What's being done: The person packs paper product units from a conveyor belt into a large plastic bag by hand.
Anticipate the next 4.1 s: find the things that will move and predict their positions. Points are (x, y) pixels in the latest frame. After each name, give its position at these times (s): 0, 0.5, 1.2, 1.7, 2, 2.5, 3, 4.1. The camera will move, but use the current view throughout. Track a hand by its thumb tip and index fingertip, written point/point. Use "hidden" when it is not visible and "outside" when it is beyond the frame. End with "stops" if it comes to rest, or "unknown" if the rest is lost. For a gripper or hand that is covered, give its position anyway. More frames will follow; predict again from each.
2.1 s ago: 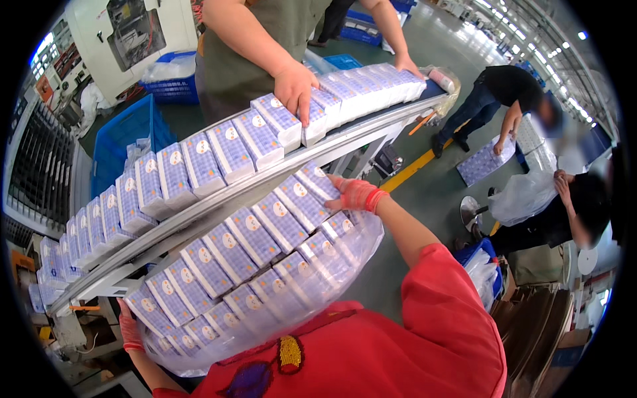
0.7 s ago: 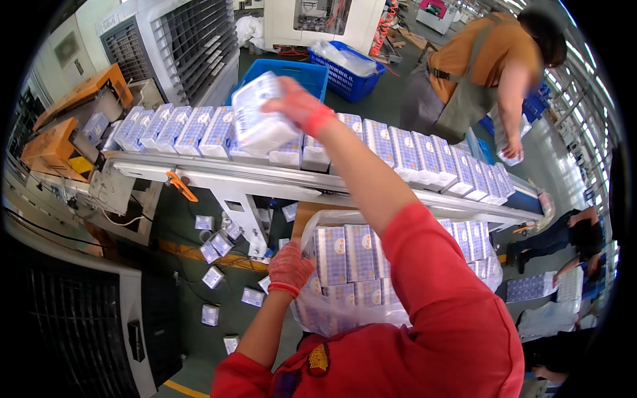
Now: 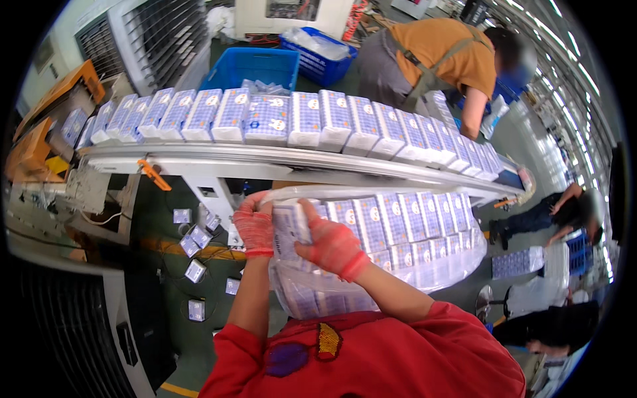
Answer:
large clear plastic bag: (378, 249) (369, 242) (411, 236) (440, 242) (433, 246) (402, 243) stops
purple tissue pack: (294, 231) (333, 243) stops
left hand: (270, 201)/(268, 194) (225, 189)/(218, 175) (463, 208)/(447, 195) (465, 265)/(467, 253) (417, 308)/(394, 313) (362, 228)/(349, 207) (375, 166)/(369, 143) (332, 141)/(330, 109)
right hand: (298, 248)/(306, 201) (357, 215)/(348, 196) (459, 205)/(457, 206) (504, 247)/(504, 244) (526, 230)/(527, 231) (504, 179)/(504, 175) (425, 144)/(431, 135) (410, 154)/(422, 126)

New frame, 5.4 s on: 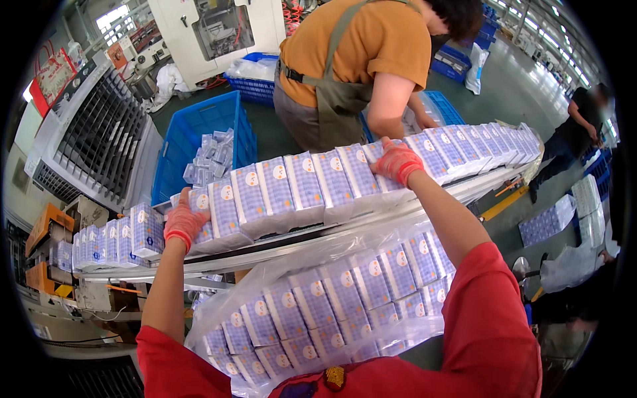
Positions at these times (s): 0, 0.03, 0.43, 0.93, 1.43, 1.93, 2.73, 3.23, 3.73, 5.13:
large clear plastic bag: (328, 308) (328, 308) (328, 308) (328, 308) (328, 308) (328, 308) (328, 308) (328, 308) (328, 308) (359, 311)
row of purple tissue packs: (294, 189) (295, 189) (298, 192) (297, 185) (310, 188) (308, 187) (261, 195) (275, 196) (262, 174) (376, 327)
left hand: (208, 213)/(182, 188) (209, 213)/(185, 188) (205, 215)/(183, 185) (198, 202)/(175, 186) (227, 202)/(201, 182) (217, 196)/(193, 181) (189, 217)/(158, 212) (217, 211)/(184, 184) (186, 212)/(161, 176) outside/(303, 390)
right hand: (372, 169)/(387, 144) (374, 169)/(387, 143) (381, 166)/(394, 138) (384, 160)/(400, 139) (390, 166)/(403, 143) (392, 164)/(407, 141) (336, 168)/(362, 147) (342, 175)/(372, 143) (344, 156)/(372, 120) (512, 318)/(504, 311)

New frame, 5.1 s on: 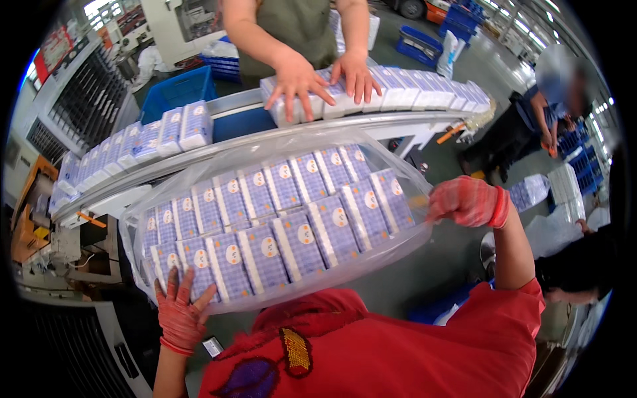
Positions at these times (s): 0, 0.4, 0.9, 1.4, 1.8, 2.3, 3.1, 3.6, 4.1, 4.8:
large clear plastic bag: (279, 224) (281, 233) (273, 234) (273, 234) (232, 241) (268, 220) (268, 220) (268, 220) (210, 235) (195, 234)
row of purple tissue packs: (297, 244) (290, 247) (287, 255) (278, 265) (278, 265) (278, 265) (303, 250) (288, 247) stops
purple tissue pack: (196, 125) (196, 125) (223, 113) (209, 116) (214, 121) (139, 228) (169, 276) (184, 276) (212, 277) (212, 277)
purple tissue pack: hidden hidden (239, 120) (239, 120) (239, 120) (239, 120) (239, 120) (239, 120) (321, 106) (333, 103)
left hand: (208, 314)/(212, 289) (177, 309)/(169, 293) (184, 278)/(170, 257) (144, 277)/(126, 249) (128, 283)/(123, 256) (105, 244)/(115, 220) (178, 292)/(147, 251) (187, 279)/(154, 243) (180, 297)/(158, 278) (162, 281)/(151, 259)
right hand: (440, 227)/(429, 219) (368, 195)/(364, 176) (231, 109)/(246, 103) (217, 119)/(228, 105) (214, 120)/(220, 93) (151, 257)/(143, 207) (320, 248)/(311, 208) (278, 182)/(276, 161) (294, 105)/(270, 101) (313, 95)/(293, 85)

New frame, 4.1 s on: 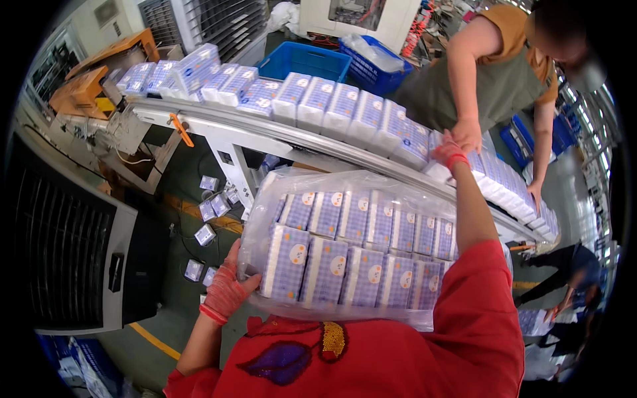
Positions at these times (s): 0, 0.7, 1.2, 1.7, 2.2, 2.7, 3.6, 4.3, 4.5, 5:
large clear plastic bag: (358, 249) (356, 245) (358, 242) (364, 250) (283, 237) (272, 225) (387, 241) (365, 244) (365, 229) (330, 229)
purple tissue pack: (439, 159) (448, 162) (452, 165) (303, 209) (234, 233) (196, 230) (196, 230) (196, 230) (196, 230) hidden
purple tissue pack: (196, 68) (196, 68) (196, 68) (196, 68) (196, 68) (196, 68) (196, 68) (196, 68) (196, 68) (411, 92)
purple tissue pack: hidden hidden hidden hidden hidden hidden hidden (276, 76) (276, 76) (301, 98)
left hand: (258, 278)/(237, 244) (258, 260)/(251, 226) (277, 254)/(265, 238) (245, 235)/(257, 241) (172, 217)/(176, 211) (117, 173)/(118, 156) (442, 235)/(438, 222) (337, 210)/(346, 188) (296, 186)/(303, 158) (323, 112)/(302, 75)
right hand: (441, 158)/(421, 139) (449, 152)/(437, 132) (451, 129)/(444, 104) (306, 184)/(313, 142) (194, 211)/(209, 176) (306, 221)/(319, 198) (467, 241)/(463, 244) (456, 238)/(455, 222) (464, 210)/(471, 191) (422, 132)/(446, 108)

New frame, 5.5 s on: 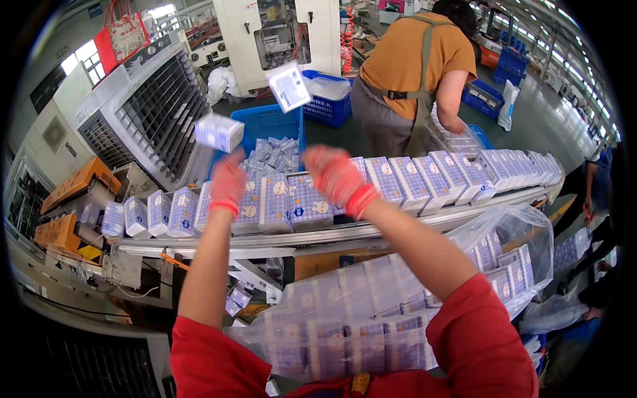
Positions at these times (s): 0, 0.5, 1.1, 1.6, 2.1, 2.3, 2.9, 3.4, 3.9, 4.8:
row of purple tissue packs: hidden (210, 208) (251, 198) (249, 202) (268, 201) (269, 199) (279, 193) (270, 118) (467, 225) (421, 258)
purple tissue pack: hidden hidden hidden hidden hidden hidden hidden hidden (559, 245) (533, 285)
left hand: (236, 169)/(232, 161) (236, 216)/(231, 203) (286, 217)/(280, 194) (164, 219)/(153, 215) (198, 212)/(175, 196) (203, 205)/(179, 184) (225, 207)/(206, 185) (163, 159)/(141, 125) (470, 279)/(445, 228) (428, 249)/(393, 240)
right hand: (307, 166)/(310, 160) (313, 189)/(327, 169) (332, 200)/(351, 165) (312, 184)/(347, 163) (315, 187)/(349, 161) (319, 183)/(353, 155) (335, 182)/(349, 163) (388, 134)/(408, 102) (551, 240)/(559, 213) (463, 246)/(453, 234)

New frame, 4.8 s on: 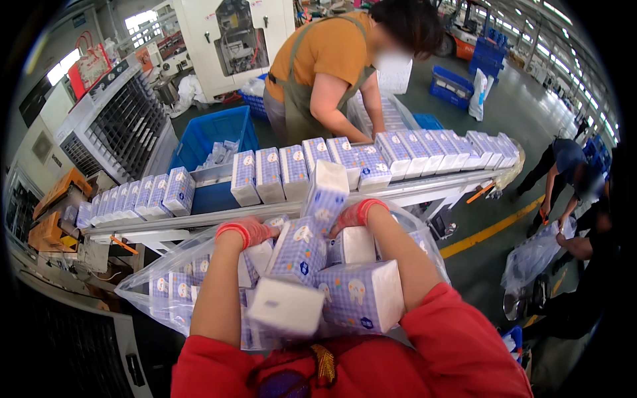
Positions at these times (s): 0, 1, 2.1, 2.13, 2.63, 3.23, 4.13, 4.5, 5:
row of purple tissue packs: (314, 249) (333, 245) (349, 237) (349, 232) (361, 234) (361, 234) (361, 234) (361, 234) (309, 246)
purple tissue pack: (287, 306) (287, 306) (306, 297) (299, 293) (205, 255) (227, 255) (177, 250) (193, 260) (199, 255)
purple tissue pack: (360, 296) (360, 296) hidden hidden (269, 231) (269, 240) (225, 261) (231, 260) (227, 256)
left hand: (280, 235)/(260, 226) (291, 273)/(288, 239) (303, 316)/(305, 272) (291, 312)/(291, 270) (200, 254)/(183, 230) (233, 271)/(211, 219) (177, 267)/(160, 245) (197, 278)/(174, 253) (201, 271)/(185, 246)
right hand: (333, 237)/(336, 225) (352, 245)/(363, 228) (353, 305)/(360, 259) (358, 301)/(362, 256) (293, 232)/(278, 219) (261, 254)/(272, 213) (231, 276)/(211, 265) (226, 272)/(222, 269) (391, 270)/(403, 240)

